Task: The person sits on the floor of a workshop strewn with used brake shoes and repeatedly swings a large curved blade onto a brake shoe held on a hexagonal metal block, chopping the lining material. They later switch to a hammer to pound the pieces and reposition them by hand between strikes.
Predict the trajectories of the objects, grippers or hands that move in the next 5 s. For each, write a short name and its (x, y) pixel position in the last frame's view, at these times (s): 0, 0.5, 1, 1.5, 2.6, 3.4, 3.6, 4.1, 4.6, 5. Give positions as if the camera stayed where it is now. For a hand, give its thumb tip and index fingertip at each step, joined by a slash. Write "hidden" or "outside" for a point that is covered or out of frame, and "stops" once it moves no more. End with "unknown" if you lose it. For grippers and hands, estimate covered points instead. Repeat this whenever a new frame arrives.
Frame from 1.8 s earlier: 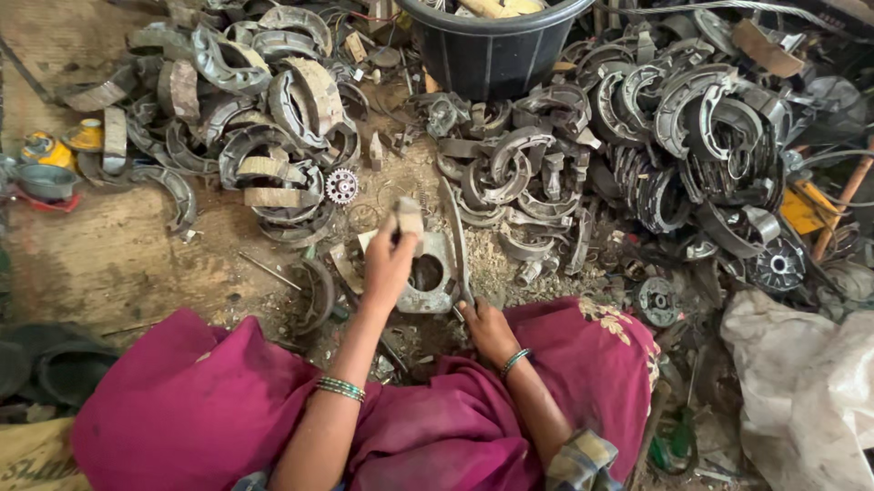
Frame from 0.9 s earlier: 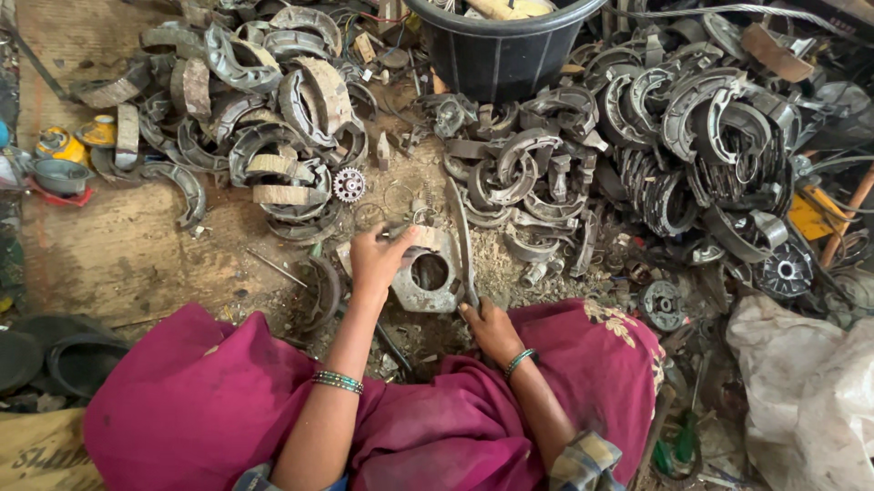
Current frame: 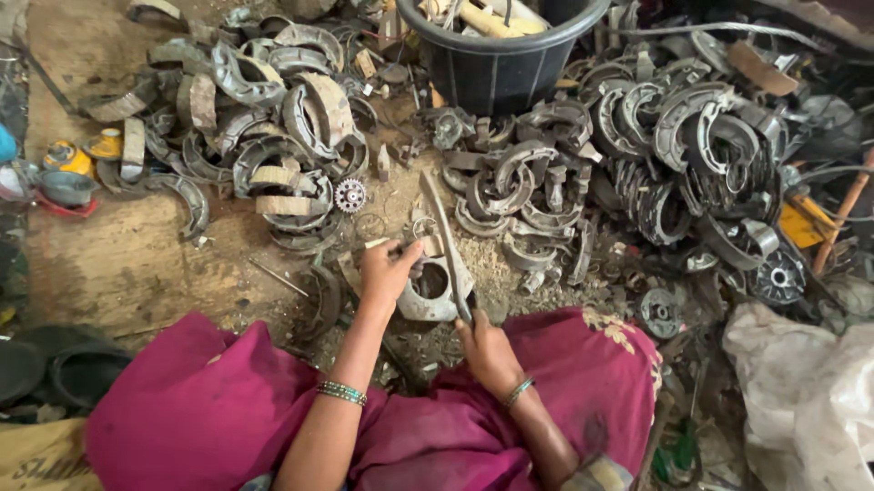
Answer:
large curved blade: (448, 248) (452, 242) (443, 243) (480, 200) (680, 231) (464, 245) (672, 189) (488, 215) (452, 254) (513, 196)
left hand: (418, 244)/(416, 248) (420, 246)/(419, 247) (418, 247)/(419, 253) (420, 249)/(420, 252) (417, 248)/(416, 250) (413, 244)/(414, 248) (416, 250)/(416, 253) (405, 248)/(407, 253) (394, 247)/(395, 246) (397, 248)/(399, 252)
right hand: (456, 320)/(469, 319) (457, 311)/(468, 304) (454, 322)/(466, 318) (469, 310)/(479, 307) (515, 302)/(512, 302) (471, 313)/(481, 309) (540, 306)/(535, 304) (484, 311)/(491, 311) (458, 315)/(470, 312) (483, 315)/(487, 311)

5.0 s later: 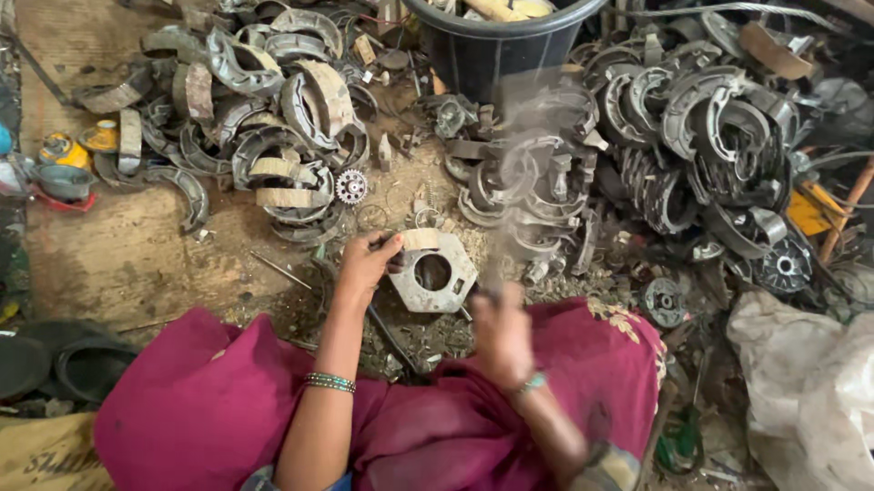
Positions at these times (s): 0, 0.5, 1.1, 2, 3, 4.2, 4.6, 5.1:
large curved blade: (516, 184) (725, 294) (721, 314) (716, 286) (568, 187) (463, 220) (444, 240) (473, 210)
left hand: (399, 238)/(401, 242) (398, 241)/(401, 243) (398, 237)/(399, 237) (399, 237)/(400, 243) (401, 240)/(402, 239) (396, 239)/(400, 240) (396, 240)/(388, 238) (420, 255)/(414, 226)
right hand: (486, 304)/(490, 300) (520, 312)/(518, 304) (518, 300)/(520, 297) (508, 310)/(510, 306) (505, 307)/(506, 299) (460, 313)/(468, 309) (452, 316)/(463, 316) (467, 309)/(474, 302)

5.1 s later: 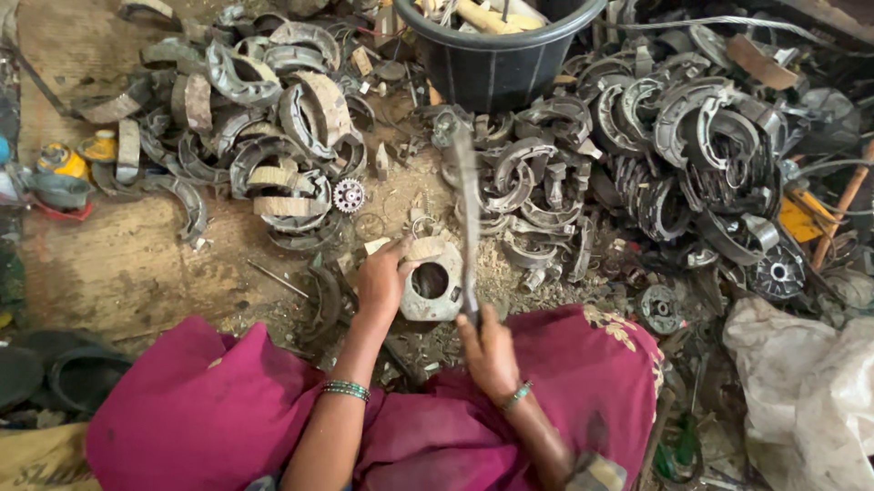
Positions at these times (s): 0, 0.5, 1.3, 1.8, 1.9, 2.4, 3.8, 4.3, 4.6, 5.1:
large curved blade: (470, 218) (470, 241) (623, 197) (516, 202) (668, 211) (528, 191) (740, 323) (704, 202) (460, 246) (504, 201)
right hand: (465, 317)/(472, 311) (467, 316)/(480, 310) (513, 313)/(513, 309) (495, 307)/(500, 304) (530, 307)/(527, 301) (502, 305)/(505, 302) (552, 314)/(540, 304) (536, 309)/(535, 301) (467, 308)/(480, 304) (488, 301)/(493, 300)

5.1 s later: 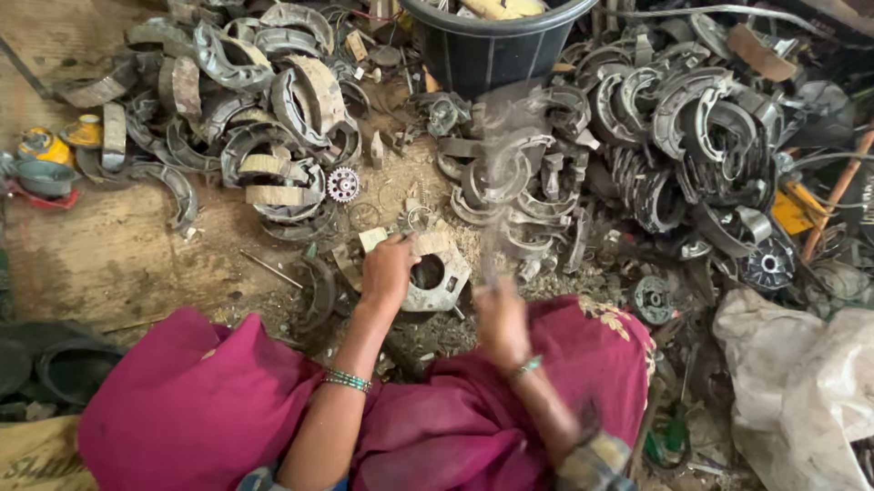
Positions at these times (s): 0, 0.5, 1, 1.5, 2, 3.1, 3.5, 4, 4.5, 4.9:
large curved blade: (500, 191) (715, 252) (647, 164) (518, 187) (479, 220) (446, 236) (703, 248) (470, 221) (468, 230) (441, 228)
left hand: (416, 261)/(417, 237) (415, 260)/(414, 235) (417, 262)/(415, 243) (417, 258)/(420, 243) (417, 253)/(420, 238) (415, 255)/(417, 236) (414, 258)/(415, 234) (417, 261)/(411, 234) (423, 247)/(407, 227) (389, 224)/(388, 249)
right hand: (483, 292)/(488, 290) (525, 286)/(515, 283) (535, 290)/(531, 285) (501, 299)/(501, 300) (476, 301)/(487, 302) (461, 299)/(467, 302) (510, 307)/(512, 299) (466, 304)/(475, 307) (456, 304)/(461, 306) (448, 313)/(461, 312)

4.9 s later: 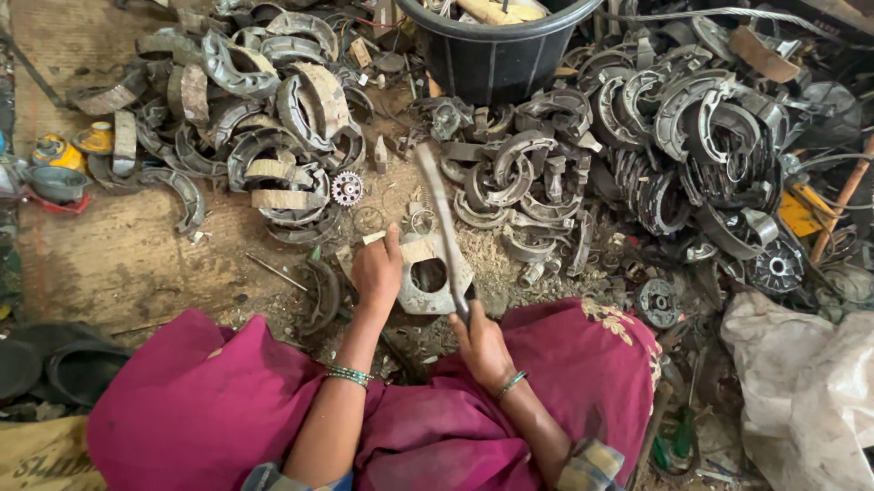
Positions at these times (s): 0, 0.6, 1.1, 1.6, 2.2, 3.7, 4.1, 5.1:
large curved blade: (445, 232) (436, 216) (500, 184) (577, 177) (510, 188) (510, 195) (460, 225) (456, 227)
brake shoe with tan lining: (415, 251) (416, 255) (415, 253) (412, 252) (412, 252) (406, 253) (409, 257) (393, 236)
right hand: (452, 317)/(465, 316) (456, 311)/(468, 310) (471, 309)/(481, 303) (487, 306)/(494, 302) (472, 310)/(481, 306) (477, 306)/(486, 303) (464, 308)/(476, 308) (492, 287)/(506, 267)

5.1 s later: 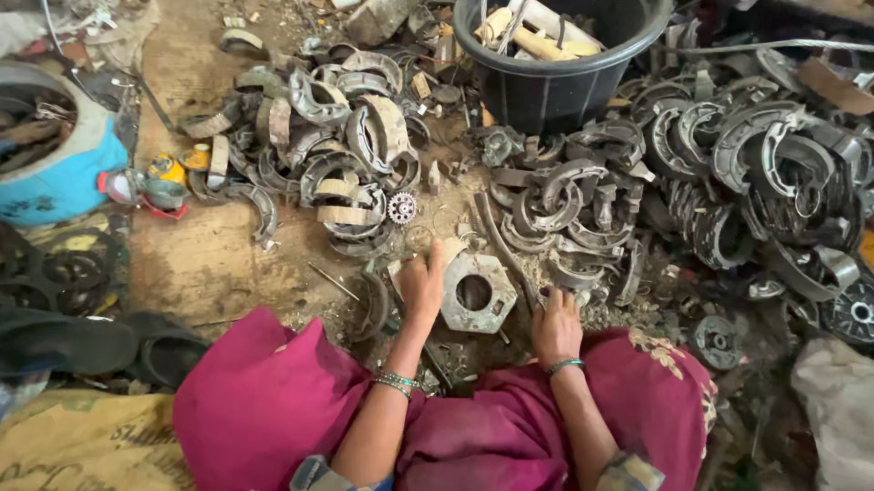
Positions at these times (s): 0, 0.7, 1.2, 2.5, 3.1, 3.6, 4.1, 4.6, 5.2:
brake shoe with tan lining: (442, 254) (327, 137) (346, 151) stops
grey brake shoe: (575, 277) (575, 277) (575, 277) (565, 275) (504, 290) (454, 273) (490, 297) (485, 290) (469, 276)
hammer with wooden handle: hidden hidden (703, 454) (703, 454) (703, 454) (703, 454) (703, 454) (703, 454) (679, 462)
left hand: (437, 245)/(435, 265) (367, 158)/(335, 149) (409, 264)/(388, 249) (438, 289)/(425, 266) (509, 315)/(499, 291) (456, 297)/(446, 276) (481, 322)/(477, 297) (472, 319)/(473, 291) (458, 309)/(456, 282)
right hand: (536, 310)/(551, 291) (521, 302)/(532, 290) (756, 311)/(708, 260) (575, 286)/(579, 275) (522, 297)/(512, 294) (508, 302)/(507, 296) (536, 282)/(532, 276) (736, 395)/(749, 390) (704, 449)/(667, 438)

